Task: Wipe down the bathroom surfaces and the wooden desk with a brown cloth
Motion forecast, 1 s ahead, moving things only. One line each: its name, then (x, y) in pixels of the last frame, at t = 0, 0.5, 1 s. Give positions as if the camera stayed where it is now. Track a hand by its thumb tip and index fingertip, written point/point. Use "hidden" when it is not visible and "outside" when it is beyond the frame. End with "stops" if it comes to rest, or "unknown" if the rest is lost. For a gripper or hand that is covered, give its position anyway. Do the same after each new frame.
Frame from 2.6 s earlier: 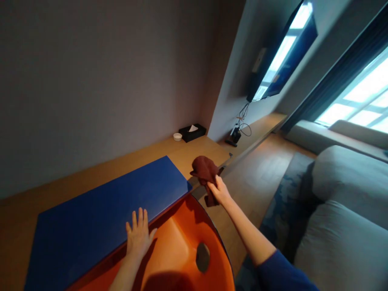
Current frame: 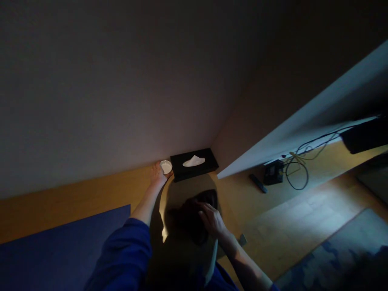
brown cloth: (197, 214) (189, 209) (183, 237)
small white ashtray: (166, 167) (166, 210) (186, 220)
left hand: (172, 172)/(160, 161) (169, 220)/(163, 204) (171, 266)/(170, 224)
right hand: (198, 211)/(194, 207) (177, 248)/(172, 227) (196, 231)/(187, 217)

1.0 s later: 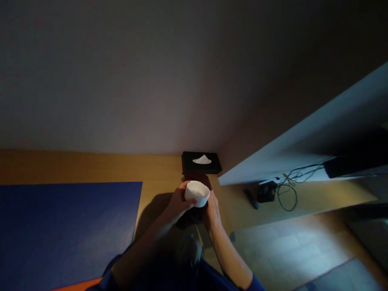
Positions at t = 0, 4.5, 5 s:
brown cloth: (197, 198) (183, 219) (193, 207)
small white ashtray: (197, 193) (182, 190) (179, 196)
left hand: (196, 200)/(193, 183) (181, 195)/(180, 187) (179, 196)/(180, 192)
right hand: (209, 192)/(200, 188) (184, 204)/(180, 194) (187, 208)/(180, 204)

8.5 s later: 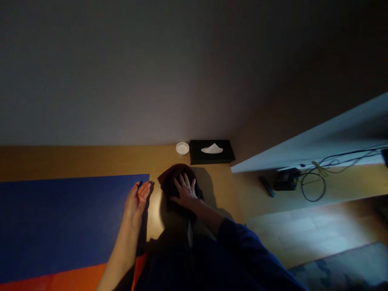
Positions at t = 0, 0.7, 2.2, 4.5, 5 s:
brown cloth: (178, 184) (210, 209) (246, 202) (319, 189) (340, 183)
left hand: (139, 185)/(141, 183) (197, 184)/(189, 181) (262, 188)/(259, 182) (291, 187)/(287, 187) unknown
right hand: (171, 197)/(175, 177) (213, 229)/(208, 217) (243, 203)/(239, 199) (318, 191)/(316, 185) (336, 179)/(338, 176)

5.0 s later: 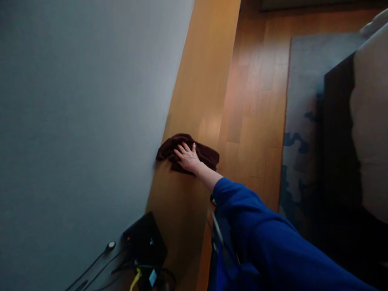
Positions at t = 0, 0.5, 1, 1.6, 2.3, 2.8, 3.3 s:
brown cloth: (187, 154) (186, 168) (209, 68) (208, 42) (213, 7) outside outside
right hand: (178, 163)/(175, 151) (189, 178)/(181, 168) (205, 82)/(203, 68) (199, 50)/(198, 39) (202, 25)/(202, 13) (213, 1)/outside outside

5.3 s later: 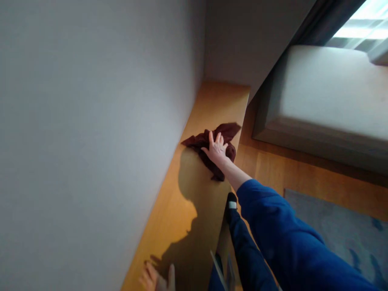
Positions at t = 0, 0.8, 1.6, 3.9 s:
brown cloth: (213, 147) (215, 109) (228, 120) (246, 159)
left hand: (167, 263)/(149, 259) (198, 140)/(181, 147) (198, 138)/(181, 146) (205, 138)/(187, 145)
right hand: (202, 149)/(210, 134) (210, 118)/(206, 107) (228, 131)/(226, 121) (246, 153)/(237, 150)

